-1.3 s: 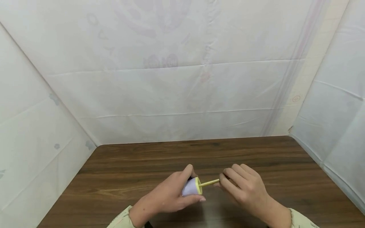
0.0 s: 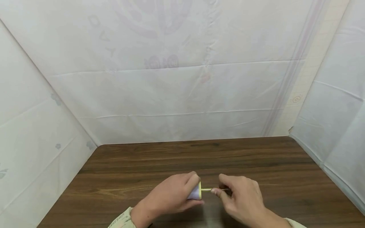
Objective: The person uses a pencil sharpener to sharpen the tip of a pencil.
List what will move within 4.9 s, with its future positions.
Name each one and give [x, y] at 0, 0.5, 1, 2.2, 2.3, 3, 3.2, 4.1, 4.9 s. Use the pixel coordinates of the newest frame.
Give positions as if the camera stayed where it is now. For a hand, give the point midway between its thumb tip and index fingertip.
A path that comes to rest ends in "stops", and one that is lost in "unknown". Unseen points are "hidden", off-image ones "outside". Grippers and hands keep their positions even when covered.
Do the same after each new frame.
purple and yellow pencil sharpener: [194, 192] [193, 187] [196, 196] [198, 197] [198, 196] [193, 188] [190, 186] [181, 177] [185, 173]
yellow pencil: [211, 190] [216, 181] [209, 193] [210, 195] [209, 194] [213, 188] [214, 186] [220, 184] [229, 172]
left hand: [196, 197] [195, 192] [195, 198] [196, 197] [195, 197] [193, 193] [191, 190] [183, 179] [184, 175]
right hand: [212, 193] [212, 182] [210, 195] [213, 198] [212, 199] [211, 192] [213, 190] [221, 189] [230, 179]

